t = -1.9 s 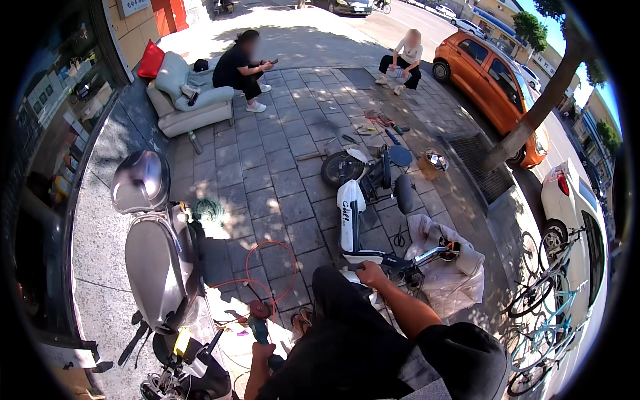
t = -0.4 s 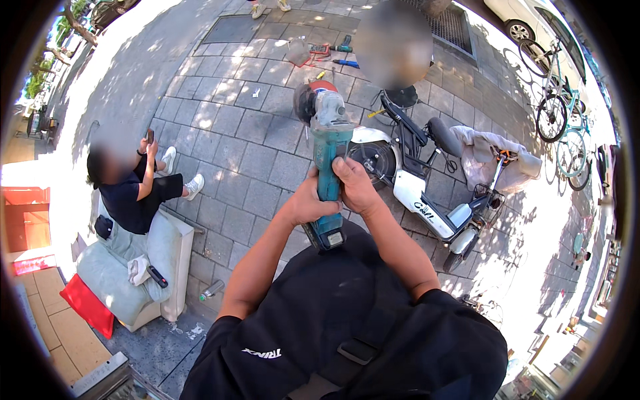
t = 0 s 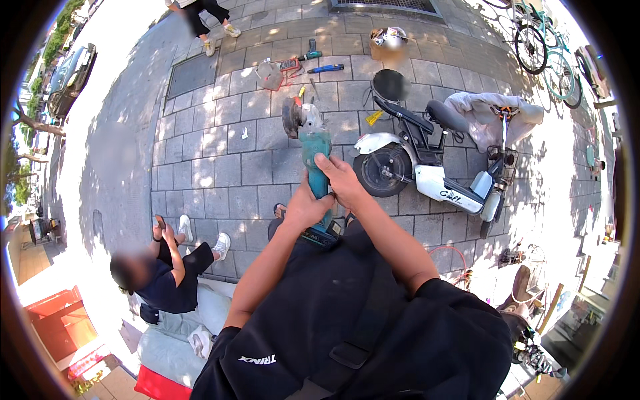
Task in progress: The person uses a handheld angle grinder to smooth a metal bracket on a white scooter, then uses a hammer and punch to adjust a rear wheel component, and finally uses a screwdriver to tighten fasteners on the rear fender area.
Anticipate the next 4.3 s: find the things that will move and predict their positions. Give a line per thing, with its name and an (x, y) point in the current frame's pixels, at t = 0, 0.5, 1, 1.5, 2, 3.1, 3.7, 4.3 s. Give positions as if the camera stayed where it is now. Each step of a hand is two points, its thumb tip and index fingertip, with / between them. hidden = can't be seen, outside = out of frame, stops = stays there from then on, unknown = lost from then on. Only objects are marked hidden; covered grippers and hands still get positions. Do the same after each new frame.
teal cordless angle grinder: (316, 165) (306, 147) (324, 144) (325, 147) (350, 131) (362, 132) (365, 125) (369, 119)
left hand: (331, 197)/(322, 179) (287, 168)/(294, 163) (291, 154)/(303, 138) (310, 128)/(310, 131) (360, 113)/(361, 110) (369, 125)/(372, 113) (367, 112)/(371, 109) (369, 103)/(371, 102)
right hand: (320, 154)/(312, 163) (308, 134)/(306, 140) (316, 136)/(312, 138) (325, 140)/(321, 140) (349, 124)/(347, 127) (362, 128)/(366, 134) (361, 120)/(365, 122) (369, 113)/(366, 113)

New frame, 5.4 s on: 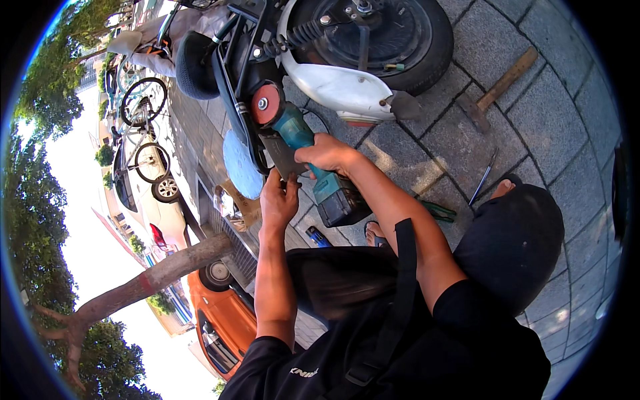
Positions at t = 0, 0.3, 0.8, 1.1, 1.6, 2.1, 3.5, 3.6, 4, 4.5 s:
teal cordless angle grinder: (308, 150) (307, 149) (306, 147) (306, 147) (321, 138) (281, 157) (323, 138) (322, 139) (323, 143) (332, 136)
left hand: (291, 175)/(291, 168) (291, 174)/(291, 168) (292, 174)/(291, 168) (293, 174)/(291, 167) (305, 178)/(300, 179) (338, 220)/(334, 192) (350, 188)/(331, 177) (356, 201)/(337, 181) (357, 211)/(337, 183) (344, 199)/(328, 191)
right hand: (296, 159)/(303, 162) (295, 159)/(300, 161) (295, 158)/(299, 160) (295, 157)/(300, 159) (314, 151)/(329, 143) (292, 128)/(271, 146) (308, 153)/(324, 144) (313, 150)/(321, 148) (314, 159)/(339, 149) (329, 156)/(343, 141)

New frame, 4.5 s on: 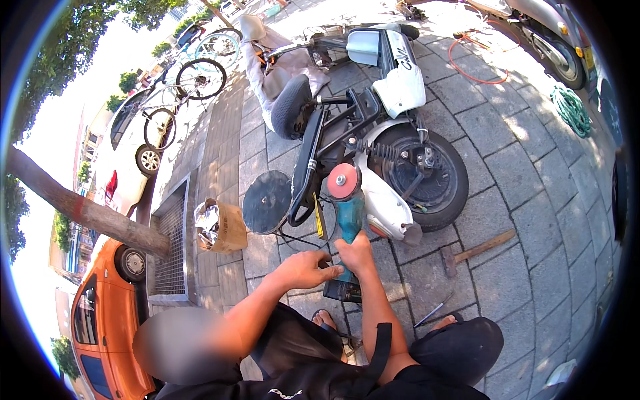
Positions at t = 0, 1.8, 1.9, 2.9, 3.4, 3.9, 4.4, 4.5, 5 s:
teal cordless angle grinder: (349, 228) (334, 228) (334, 228) (323, 227) stops
yellow metal plate with gray back: (320, 217) (317, 219) (317, 219) (308, 218) stops
left hand: (342, 272)/(324, 263) (310, 234)/(305, 228) (308, 234)/(304, 227) (301, 232)/(295, 225) stops
right hand: (340, 239)/(352, 236) (324, 238)/(329, 238) (324, 239)/(328, 240) (315, 233)/(315, 238) stops

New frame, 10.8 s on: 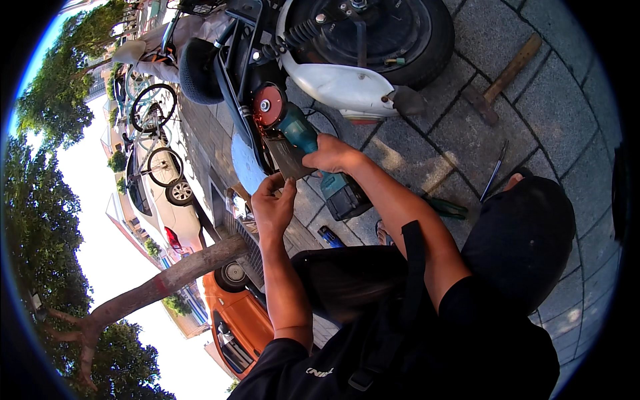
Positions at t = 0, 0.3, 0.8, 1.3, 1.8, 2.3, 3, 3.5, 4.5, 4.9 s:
teal cordless angle grinder: (309, 146) (308, 146) (308, 144) (320, 148) (284, 134) (155, 228) (133, 270) (141, 232) hidden hidden
yellow metal plate with gray back: (286, 158) (285, 158) (287, 157) (290, 155) (276, 147) hidden hidden hidden hidden hidden
left hand: (291, 179)/(285, 175) (290, 180)/(284, 175) (291, 180)/(285, 176) (291, 178)/(286, 176) (288, 166)/(293, 152) (279, 154)/(290, 147) (233, 194)/(238, 169) (243, 190)/(234, 161) (263, 295)/(251, 274) (216, 258)/(208, 227)
right hand: (308, 162)/(312, 161) (307, 161)/(312, 162) (306, 161)/(311, 160) (316, 167)/(327, 155) (298, 152)/(317, 129) (276, 165)/(274, 107) (257, 201)/(231, 153) (240, 183)/(230, 138) unknown

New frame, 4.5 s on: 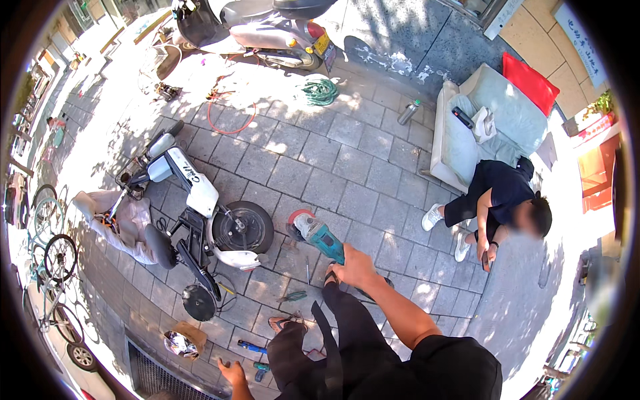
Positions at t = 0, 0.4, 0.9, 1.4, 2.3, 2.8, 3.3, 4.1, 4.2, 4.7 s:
teal cordless angle grinder: (330, 246) (397, 194) (399, 112) (392, 70) (374, 38) (357, 72) (352, 77) stops
left hand: (234, 360)/(220, 356) (225, 314)/(213, 309) (249, 244)/(239, 244) (303, 95)/(296, 98) (379, 54)/(374, 59) (358, 83)/(354, 87) (350, 84)/(346, 89) (319, 110)/(315, 118) (322, 111)/(318, 120) (321, 177)/(321, 185)
right hand: (336, 266)/(344, 250) (383, 218)/(392, 209) (397, 141)/(404, 138) (393, 95)/(399, 94) (403, 50)/(403, 51) (417, 89)/(417, 93) (417, 89)/(416, 92) (390, 24)/(386, 26) (384, 21)/(379, 22) (336, 13)/(328, 14)

